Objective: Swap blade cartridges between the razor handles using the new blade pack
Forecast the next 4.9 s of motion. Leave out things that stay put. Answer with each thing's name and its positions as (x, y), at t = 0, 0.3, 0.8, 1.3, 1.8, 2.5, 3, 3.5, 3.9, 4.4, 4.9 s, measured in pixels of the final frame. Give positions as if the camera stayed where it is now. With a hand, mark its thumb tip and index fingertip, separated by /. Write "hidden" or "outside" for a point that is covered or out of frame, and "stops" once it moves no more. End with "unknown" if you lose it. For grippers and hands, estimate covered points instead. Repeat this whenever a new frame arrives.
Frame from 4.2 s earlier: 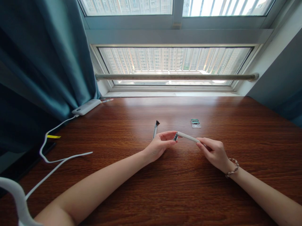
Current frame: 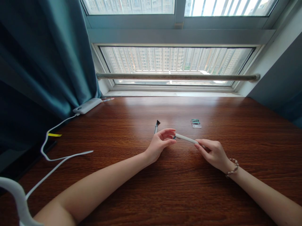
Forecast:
left hand: (176, 142)/(175, 131) (176, 141)/(175, 132) (176, 139)/(177, 134) (174, 141)/(177, 130) (176, 141)/(177, 130) (177, 142)/(176, 132) (177, 142)/(175, 133) (176, 140)/(177, 132) (172, 135)/(177, 133) (176, 142)/(176, 133) (177, 143)/(177, 133)

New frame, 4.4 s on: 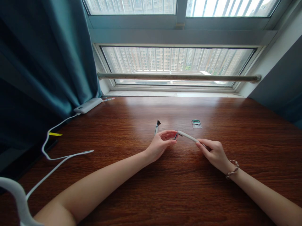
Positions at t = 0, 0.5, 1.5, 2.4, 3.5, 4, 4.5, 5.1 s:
white toothbrush with dark bristles: (196, 141) (194, 144) (195, 141) (194, 143) (194, 147) (199, 142) (203, 143) (198, 145)
green and black blade cartridge: (176, 136) (177, 137) (175, 136) (175, 137) (174, 138) (177, 139) stops
right hand: (198, 146)/(194, 144) (197, 147)/(193, 145) (197, 146)/(194, 146) (197, 147)/(193, 146) (197, 150)/(192, 148) (200, 146)/(195, 144) (204, 146)/(196, 142) (200, 150)/(194, 144)

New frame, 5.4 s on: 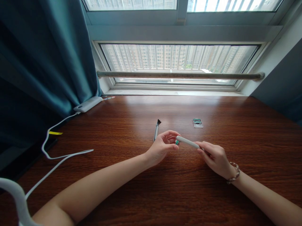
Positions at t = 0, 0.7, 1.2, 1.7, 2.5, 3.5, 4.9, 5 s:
white toothbrush with dark bristles: (197, 146) (197, 144) (197, 142) (195, 146) (197, 138) (202, 140) stops
green and black blade cartridge: (177, 141) (177, 138) (175, 136) (175, 137) (175, 136) (174, 138) (181, 136) (186, 128)
left hand: (180, 148)/(179, 136) (179, 143)/(179, 134) (179, 144)/(175, 128) (179, 146)/(176, 128) (172, 132)/(178, 132) (170, 132)/(178, 136) (176, 135)/(181, 136) (178, 136)/(182, 137)
right hand: (199, 151)/(194, 145) (200, 149)/(194, 144) (199, 148)/(194, 144) (197, 149)/(193, 145) (201, 140)/(198, 138) (192, 147)/(189, 139) (182, 137)/(180, 135) (188, 129)/(186, 127)

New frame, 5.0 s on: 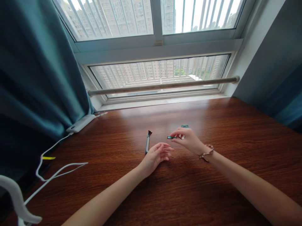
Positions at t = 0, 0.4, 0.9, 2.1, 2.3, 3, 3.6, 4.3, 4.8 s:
green and black blade cartridge: (171, 137) (188, 122) (183, 122) (170, 138) (170, 137) (172, 134) (174, 131) (176, 132) (176, 132)
black and silver razor handle: (148, 143) (148, 143) (148, 142) (162, 150) (162, 150) (164, 146) (167, 146) (169, 145) (170, 146)
left hand: (164, 146)/(168, 147) (174, 136)/(174, 137) (155, 133)/(150, 132) (170, 137)/(173, 143) (171, 137)/(172, 143) (169, 136)/(172, 136) (167, 135)/(178, 145) (172, 141)/(174, 151) (173, 141)/(173, 152)
right hand: (173, 139)/(171, 137) (188, 125)/(187, 122) (185, 123)/(182, 119) (170, 145)/(168, 133) (170, 145)/(169, 132) (172, 142)/(171, 130) (179, 137)/(171, 128) (180, 137)/(169, 131) (181, 137)/(170, 131)

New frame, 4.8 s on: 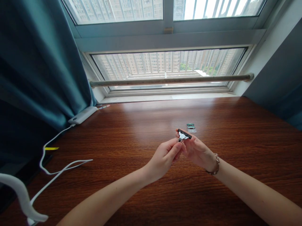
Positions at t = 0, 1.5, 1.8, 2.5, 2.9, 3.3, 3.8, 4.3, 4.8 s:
green and black blade cartridge: (185, 134) (183, 136) (181, 136) (183, 138) (184, 138) (170, 129) stops
black and silver razor handle: (177, 149) (177, 151) (175, 157) (176, 158) (177, 158) (167, 148) stops
clear plastic blade pack: (191, 127) (191, 127) (191, 127) (191, 127) (191, 127) (191, 128) (192, 128) (208, 128) (229, 129)
left hand: (182, 143)/(181, 155) (181, 144)/(182, 155) (181, 145)/(184, 155) (182, 148)/(184, 157) (182, 148)/(184, 159) (167, 133)/(171, 140) (166, 133)/(170, 140) (167, 134)/(171, 137) (169, 135)/(171, 137)
right hand: (191, 140)/(177, 131) (188, 142)/(178, 132) (186, 142)/(176, 134) (189, 143)/(179, 135) (189, 144)/(180, 135) (185, 133)/(181, 125) (190, 133)/(191, 118) (209, 133)/(210, 117) (233, 133)/(233, 118)

